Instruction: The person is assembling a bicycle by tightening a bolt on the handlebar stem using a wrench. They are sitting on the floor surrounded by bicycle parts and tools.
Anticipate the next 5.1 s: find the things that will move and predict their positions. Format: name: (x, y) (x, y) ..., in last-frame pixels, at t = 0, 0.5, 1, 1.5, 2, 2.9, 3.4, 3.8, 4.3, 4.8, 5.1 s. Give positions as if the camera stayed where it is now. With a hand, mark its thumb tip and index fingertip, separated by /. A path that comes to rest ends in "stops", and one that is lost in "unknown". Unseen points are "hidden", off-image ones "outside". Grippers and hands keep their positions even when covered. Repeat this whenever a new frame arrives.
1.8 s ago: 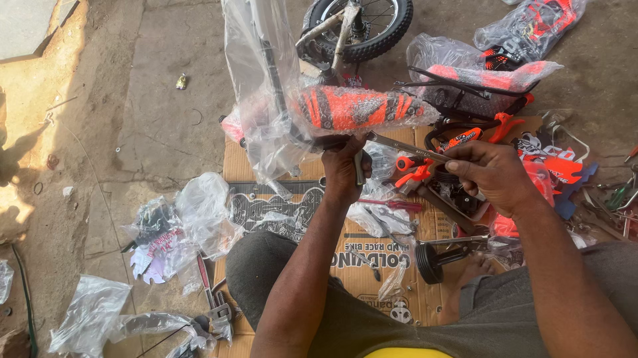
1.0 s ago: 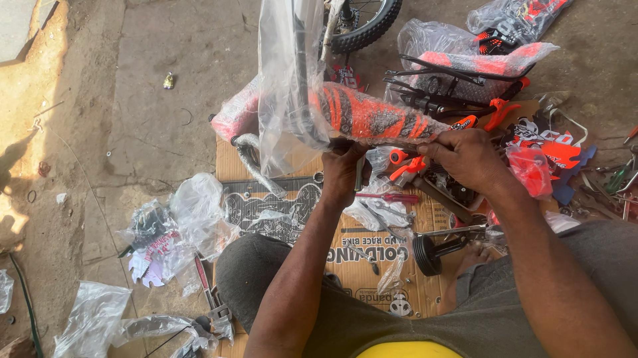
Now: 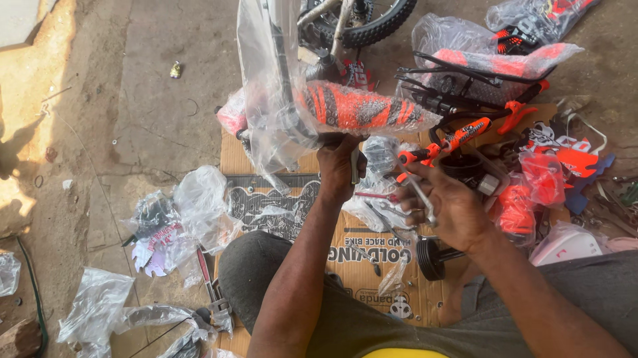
plastic-wrapped orange bicycle saddle with white backrest: (334, 105) (327, 105) (345, 106) (351, 107) (358, 106) (370, 110) (381, 104) (359, 104) (359, 107) (353, 103) (361, 113)
steel ring wrench: (415, 186) (408, 185) (417, 148) (389, 193) (415, 146) (418, 157) (413, 180) (410, 180) (394, 187) (416, 163) (390, 190)
left hand: (355, 134)/(363, 139) (350, 134)/(354, 140) (361, 135)/(360, 142) (363, 142)/(360, 148) (370, 140)/(370, 143) (378, 151)/(379, 150) (379, 146)/(388, 146) (367, 143)/(372, 142) (371, 146)/(374, 144) (367, 138)/(370, 146) (373, 149)/(377, 151)
right hand: (433, 172)/(410, 169) (420, 200)/(412, 202) (438, 156)/(446, 165) (384, 221)/(381, 222) (429, 149)/(436, 160) (416, 160)/(412, 166) (412, 164)/(405, 175) (416, 168)/(410, 189) (399, 170)/(394, 191) (415, 156)/(414, 169) (392, 174)/(386, 192)

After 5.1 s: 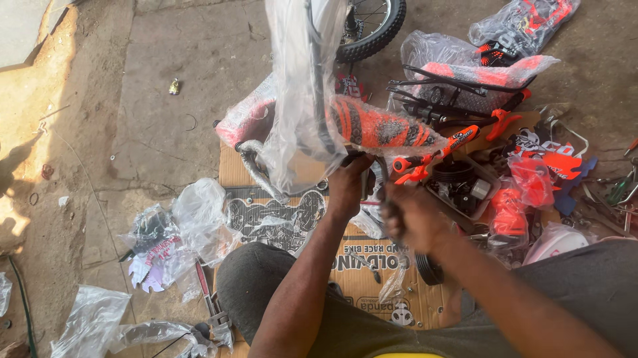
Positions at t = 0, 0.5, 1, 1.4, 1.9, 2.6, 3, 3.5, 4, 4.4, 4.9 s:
steel ring wrench: (388, 195) (414, 162) (410, 187) (409, 170) (381, 203) (381, 207) (414, 170) (410, 168) (407, 186) (415, 164) (387, 207)
right hand: (389, 180)/(384, 197) (412, 159)/(410, 170) (409, 173)/(410, 196) (402, 164)/(395, 176) (388, 187)/(382, 196) (389, 198)/(381, 208) (413, 164)/(410, 176) (408, 165)/(410, 173) (411, 180)/(407, 195) (420, 166)/(418, 168) (394, 204)/(383, 221)

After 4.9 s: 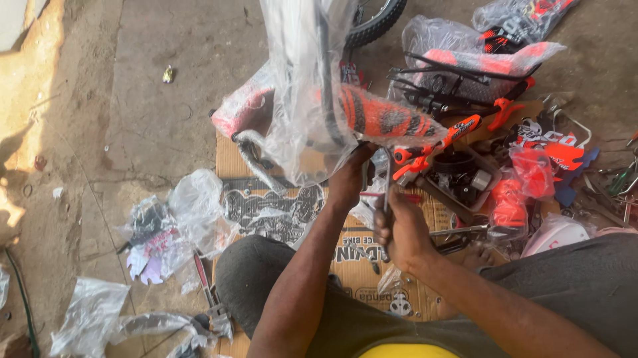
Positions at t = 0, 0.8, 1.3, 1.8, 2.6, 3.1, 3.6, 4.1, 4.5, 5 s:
plastic-wrapped orange bicycle saddle with white backrest: (364, 111) (360, 110) (357, 110) (363, 114) (367, 115) (339, 102) (368, 115) (354, 106) (363, 114) (347, 103)
steel ring wrench: (387, 199) (411, 153) (379, 192) (413, 155) (414, 156) (381, 198) (409, 158) (411, 168) (411, 157) (432, 167)
left hand: (371, 145)/(374, 150) (367, 145)/(370, 149) (364, 144)/(368, 149) (369, 147)/(373, 149) (374, 147)/(376, 150) (355, 135)/(358, 139) (370, 148)/(372, 155) (362, 140)/(366, 147) (368, 149)/(370, 155) (352, 140)/(352, 154)
right hand: (394, 196)/(382, 213) (413, 158)/(412, 166) (380, 189)/(375, 191) (418, 153)/(413, 149) (415, 155)/(413, 156) (386, 195)/(377, 213) (407, 160)/(401, 164) (409, 157)/(408, 177) (406, 158)/(403, 162) (416, 175)/(421, 176)

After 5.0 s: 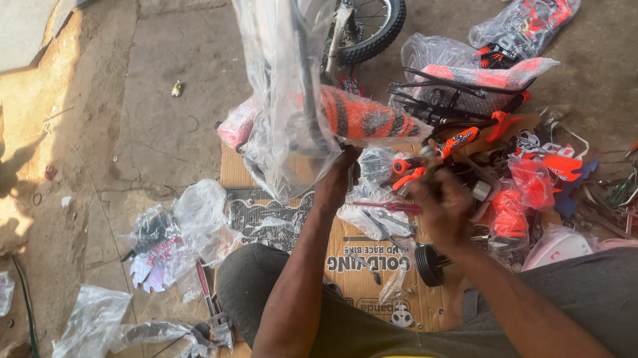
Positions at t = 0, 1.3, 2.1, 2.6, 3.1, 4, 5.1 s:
plastic-wrapped orange bicycle saddle with white backrest: (348, 115) (366, 115) (367, 121) (369, 121) (368, 124) (369, 126) (359, 117)
steel ring wrench: (431, 177) (409, 183) (410, 165) (404, 184) (409, 163) (408, 167) (400, 179)
left hand: (353, 151)/(353, 164) (372, 150)/(370, 149) (367, 154)/(368, 160) (373, 154)/(373, 166) (370, 156)/(371, 162) (369, 159)/(375, 168) (367, 151)/(369, 170)
right hand: (415, 184)/(420, 186) (415, 193)/(410, 189) (409, 170)/(409, 177) (410, 185)/(404, 197) (420, 164)/(429, 168) (415, 168)/(423, 176) (405, 177)/(401, 180)

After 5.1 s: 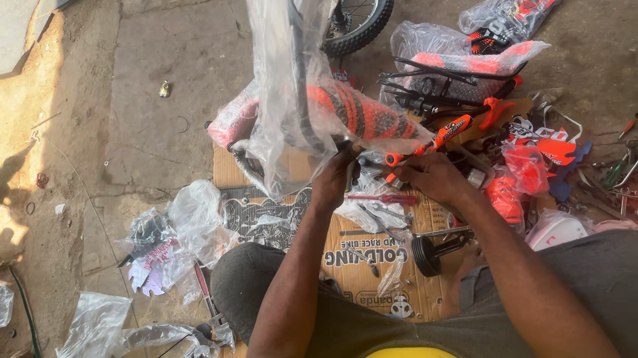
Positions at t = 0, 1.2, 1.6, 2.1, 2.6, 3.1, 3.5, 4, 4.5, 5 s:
plastic-wrapped orange bicycle saddle with white backrest: (349, 110) (351, 115) (352, 114) (347, 119) (356, 118) (358, 112) (362, 118) (350, 114) (362, 125) (324, 120)
steel ring wrench: (394, 171) (389, 181) (397, 180) (379, 206) (395, 174) (397, 178) (404, 162) (413, 184) (400, 179) (387, 175)
left hand: (359, 145)/(362, 163) (361, 148)/(368, 158) (362, 148)/(362, 158) (358, 154)/(355, 164) (362, 154)/(359, 156) (365, 149)/(361, 158) (371, 154)/(369, 159) (368, 153)/(364, 151) (357, 152)/(364, 146) (345, 124)/(342, 118)
right hand: (398, 169)/(395, 172) (385, 167)/(380, 177) (399, 172)/(395, 193) (387, 191)/(374, 209) (391, 171)/(385, 179) (398, 168)/(391, 183) (403, 162)/(401, 173) (400, 184)/(403, 188) (424, 160)/(410, 162) (387, 188)/(382, 183)

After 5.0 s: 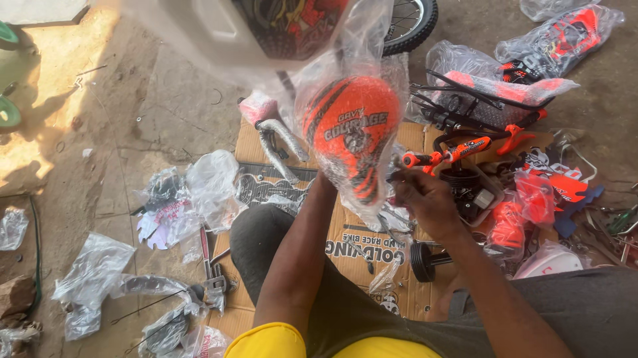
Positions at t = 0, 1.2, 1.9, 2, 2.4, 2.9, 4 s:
plastic-wrapped orange bicycle saddle with white backrest: (351, 114) (368, 135) (357, 132) (360, 133) (361, 131) (358, 129) (356, 123)
steel ring wrench: (401, 175) hidden (410, 154) (397, 173) hidden hidden hidden
left hand: (370, 122)/(368, 116) (373, 135)/(372, 131) (371, 126)/(369, 122) stops
right hand: (398, 187)/(394, 182) (360, 196)/(405, 152) (389, 168)/(416, 149) (366, 179)/(410, 145) (354, 189)/(406, 147) (357, 188)/(404, 138) (363, 174)/(398, 140)

